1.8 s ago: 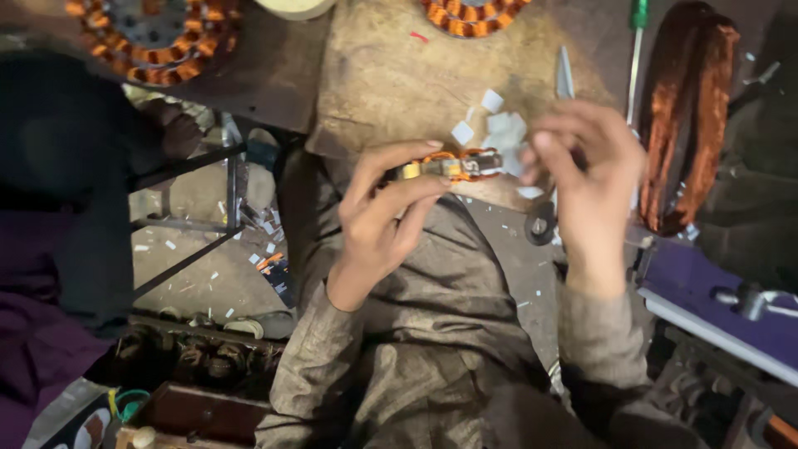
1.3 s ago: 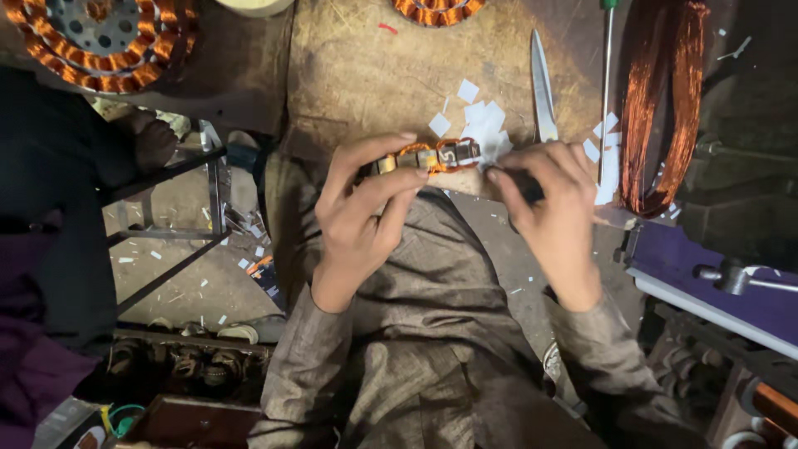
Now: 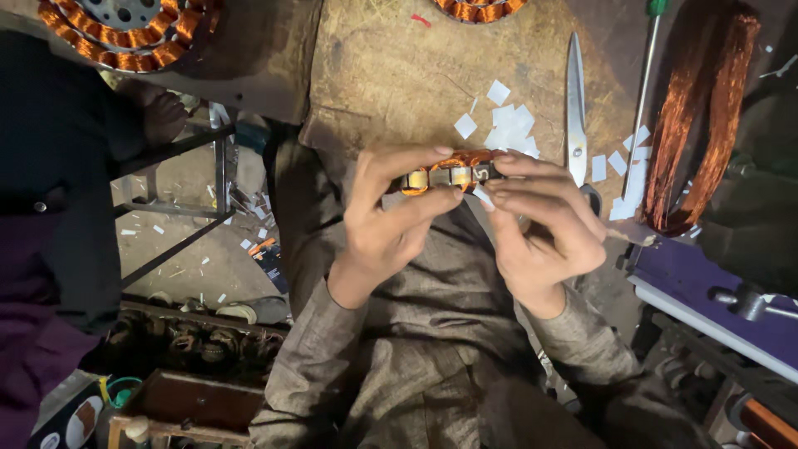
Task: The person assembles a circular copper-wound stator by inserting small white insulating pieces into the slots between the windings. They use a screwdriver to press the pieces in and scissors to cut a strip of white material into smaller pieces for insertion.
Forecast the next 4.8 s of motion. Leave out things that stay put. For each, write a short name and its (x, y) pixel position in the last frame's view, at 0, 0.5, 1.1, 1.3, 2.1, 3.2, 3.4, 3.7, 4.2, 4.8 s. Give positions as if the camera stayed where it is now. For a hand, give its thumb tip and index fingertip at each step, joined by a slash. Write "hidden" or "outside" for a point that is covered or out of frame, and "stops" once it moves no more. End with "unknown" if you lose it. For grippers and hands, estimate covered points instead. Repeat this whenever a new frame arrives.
copper-wound circular stator: (449, 176) (466, 173) (478, 181) (488, 166) (462, 190) (446, 174) (439, 176) (446, 158) (415, 104) (415, 104)
black-handled scissors: (577, 146) (577, 146) (577, 146) (577, 146) (577, 146) (577, 146) (577, 146) (577, 146) (577, 146) (589, 162)
left hand: (451, 201)/(456, 192) (468, 198)/(479, 190) (467, 189)/(476, 184) (479, 177)/(478, 167) (468, 229)/(443, 170) (442, 194)/(454, 180) (444, 200)/(447, 188) (439, 178)/(451, 165) (397, 75)/(372, 25) (476, 206)/(477, 204)
right hand: (482, 189)/(500, 192) (508, 196)/(509, 188) (515, 196)/(513, 180) (522, 189)/(519, 171) (468, 212)/(490, 158) (461, 176)/(484, 171) (465, 185)/(484, 178) (461, 161)/(476, 154) (482, 207)/(506, 175) (557, 222)/(593, 195)

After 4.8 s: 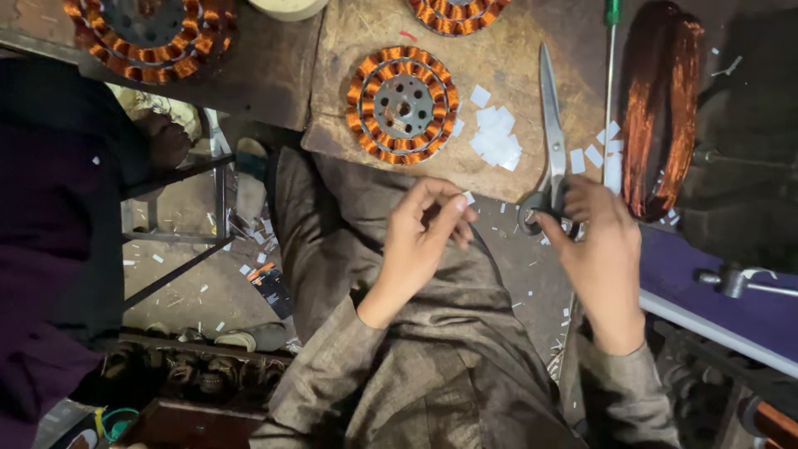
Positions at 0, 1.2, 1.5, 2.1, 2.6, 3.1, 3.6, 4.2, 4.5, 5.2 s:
copper-wound circular stator: (401, 106) (401, 106) (401, 106) (401, 106) (401, 106) (411, 119) (423, 154) (420, 169) (441, 169) (437, 172)
small white insulating piece: (468, 198) (482, 184) (474, 207) (472, 220) (469, 221) (492, 127) (456, 173) (451, 177) (460, 170) (445, 184)
left hand: (460, 202)/(461, 200) (466, 191)/(471, 182) (460, 212)/(466, 206) (467, 234)/(462, 216) (470, 224)/(458, 210) (408, 98)/(367, 64) (423, 171)/(425, 158) (419, 191)/(434, 181) (435, 189)/(451, 181) (434, 185)/(406, 167)
right hand: (538, 214)/(568, 185) (543, 225)/(575, 200) (492, 213)/(495, 198) (476, 216)/(483, 210) (477, 220)/(480, 211) (504, 132)/(513, 124) (466, 178)/(470, 173) (462, 181)/(469, 172) (466, 181)/(470, 171) (456, 182)/(462, 139)

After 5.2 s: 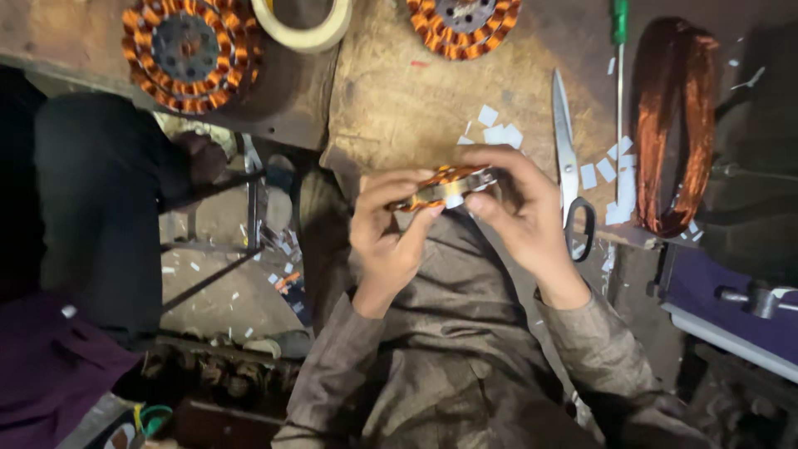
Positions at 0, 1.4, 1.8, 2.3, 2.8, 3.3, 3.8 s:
copper-wound circular stator: (446, 188) (458, 206) (449, 179) (434, 187) (412, 127) (405, 125) (405, 125)
small white insulating piece: (453, 200) (467, 211) hidden hidden hidden hidden hidden
left hand: (443, 200)/(416, 183) (464, 230)/(433, 187) (443, 188)/(430, 170) (441, 202)/(441, 191) (404, 117)/(391, 93) (428, 204)/(423, 194) (461, 239)/(458, 234)
right hand: (463, 198)/(469, 158) (465, 221)/(476, 187) (460, 174)/(478, 171) (459, 190)/(469, 184) (506, 164)/(532, 149) (492, 216)/(496, 213) (482, 246)/(479, 238)

